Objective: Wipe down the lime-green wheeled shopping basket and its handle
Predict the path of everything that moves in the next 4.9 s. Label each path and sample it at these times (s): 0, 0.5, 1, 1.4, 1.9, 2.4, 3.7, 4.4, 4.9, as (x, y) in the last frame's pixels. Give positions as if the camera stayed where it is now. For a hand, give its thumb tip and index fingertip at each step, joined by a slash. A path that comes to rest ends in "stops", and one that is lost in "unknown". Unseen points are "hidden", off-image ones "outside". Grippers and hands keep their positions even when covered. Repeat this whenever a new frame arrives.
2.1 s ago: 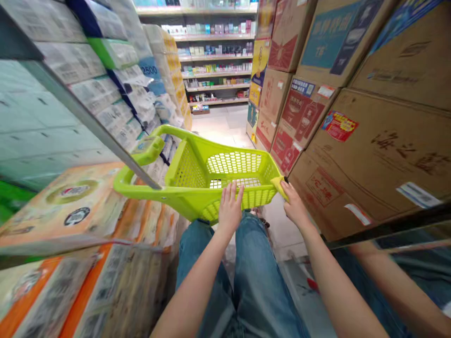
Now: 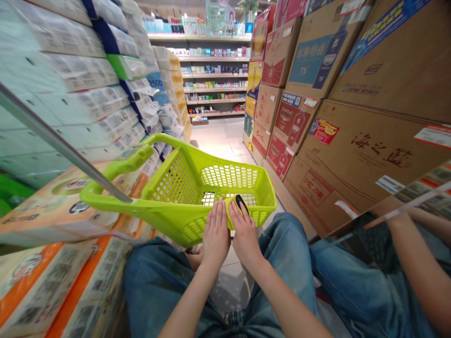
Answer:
yellow cleaning pad with black handle: (236, 205) (271, 206) (248, 206) (260, 204) (262, 204) (246, 205) (263, 205) (241, 205) (266, 204)
right hand: (238, 229)/(227, 205) (272, 230)/(267, 201) (256, 232)/(243, 206) (261, 229)/(254, 201) (270, 229)/(259, 203) (245, 230)/(237, 203) (271, 231)/(259, 204) (243, 229)/(232, 207) (265, 228)/(261, 200)

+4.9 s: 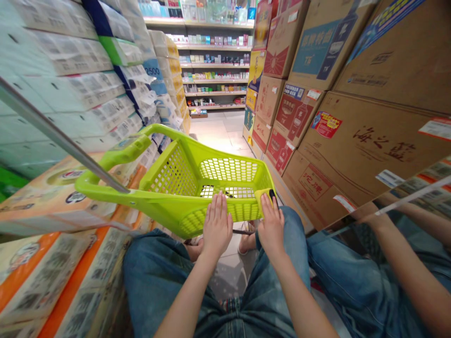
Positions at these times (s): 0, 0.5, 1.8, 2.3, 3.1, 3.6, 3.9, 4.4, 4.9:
yellow cleaning pad with black handle: (266, 197) (248, 196) (271, 198) (236, 198) (234, 196) (272, 198) (234, 198) (275, 199) (235, 198)
right hand: (265, 220)/(262, 193) (254, 222)/(244, 197) (278, 220)/(270, 195) (236, 219)/(226, 197) (232, 217)/(224, 196) (278, 220)/(270, 193) (234, 219)/(226, 197) (282, 223)/(272, 198) (236, 218)/(226, 198)

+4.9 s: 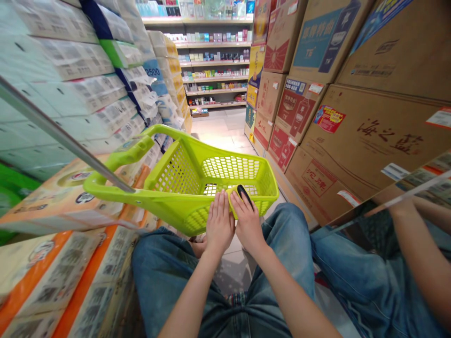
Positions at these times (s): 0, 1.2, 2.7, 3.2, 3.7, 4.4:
yellow cleaning pad with black handle: (237, 195) (276, 194) (240, 194) (275, 195) (239, 196) (263, 195)
right hand: (238, 215)/(228, 195) (284, 216)/(274, 192) (243, 215)/(231, 195) (280, 217)/(272, 191) (241, 216)/(229, 197) (261, 218)/(253, 192)

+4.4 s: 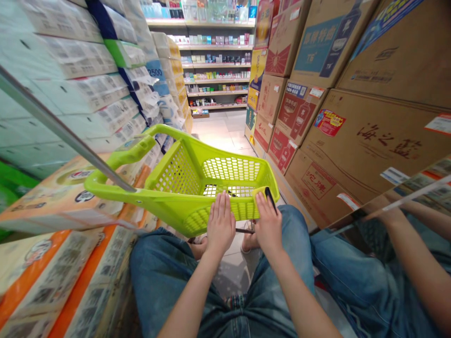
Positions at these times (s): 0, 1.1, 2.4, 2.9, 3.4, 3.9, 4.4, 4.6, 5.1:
yellow cleaning pad with black handle: (264, 196) (235, 195) (256, 197) (252, 195) (268, 196) (240, 196) (277, 197) (274, 197) (246, 193)
right hand: (261, 219)/(254, 194) (238, 217)/(230, 195) (260, 221)/(251, 197) (250, 218)/(244, 192) (273, 218)/(263, 195) (241, 216)/(232, 195) (282, 216)/(274, 195) (274, 217)/(269, 194) (249, 211)/(237, 192)

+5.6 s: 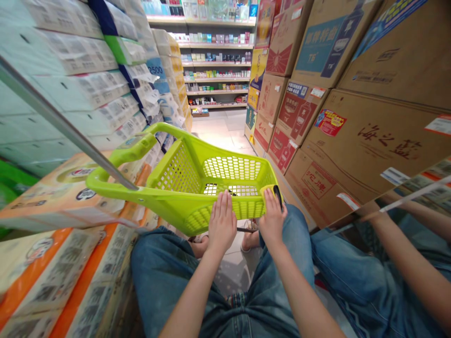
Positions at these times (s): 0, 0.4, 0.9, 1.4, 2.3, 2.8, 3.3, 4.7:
lime-green wheeled shopping basket: (200, 181) (201, 182) (201, 181) (209, 177) (208, 162) (208, 170) (205, 178) (205, 171)
yellow cleaning pad with black handle: (271, 194) (243, 195) (277, 194) (277, 191) (213, 190) (245, 190) (244, 202) (208, 213)
left hand: (231, 213)/(230, 193) (230, 213)/(230, 193) (231, 213)/(230, 193) (236, 203)/(232, 185) (197, 186)/(194, 172) (195, 198)/(192, 181) (193, 211)/(188, 193) (201, 231)/(195, 215)
right hand: (266, 214)/(264, 189) (246, 214)/(234, 194) (282, 213)/(273, 193) (280, 210)/(274, 189) (215, 204)/(205, 192) (251, 203)/(237, 191) (253, 218)/(238, 204) (211, 233)/(198, 217)

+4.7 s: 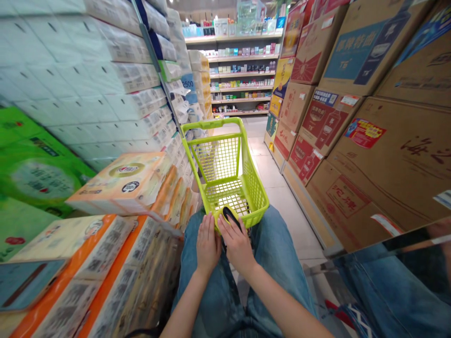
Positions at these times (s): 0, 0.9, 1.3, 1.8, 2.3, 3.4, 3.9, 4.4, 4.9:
yellow cleaning pad with black handle: (225, 217) (234, 215) (254, 208) (248, 209) (224, 214) (239, 213) (248, 210) (256, 206) (226, 215)
right hand: (227, 238)/(216, 220) (238, 234)/(225, 216) (253, 229)/(246, 204) (254, 229)/(241, 211) (222, 233)/(214, 215) (244, 234)/(230, 217) (248, 231)/(238, 209) (261, 227)/(248, 206) (226, 235)/(217, 215)

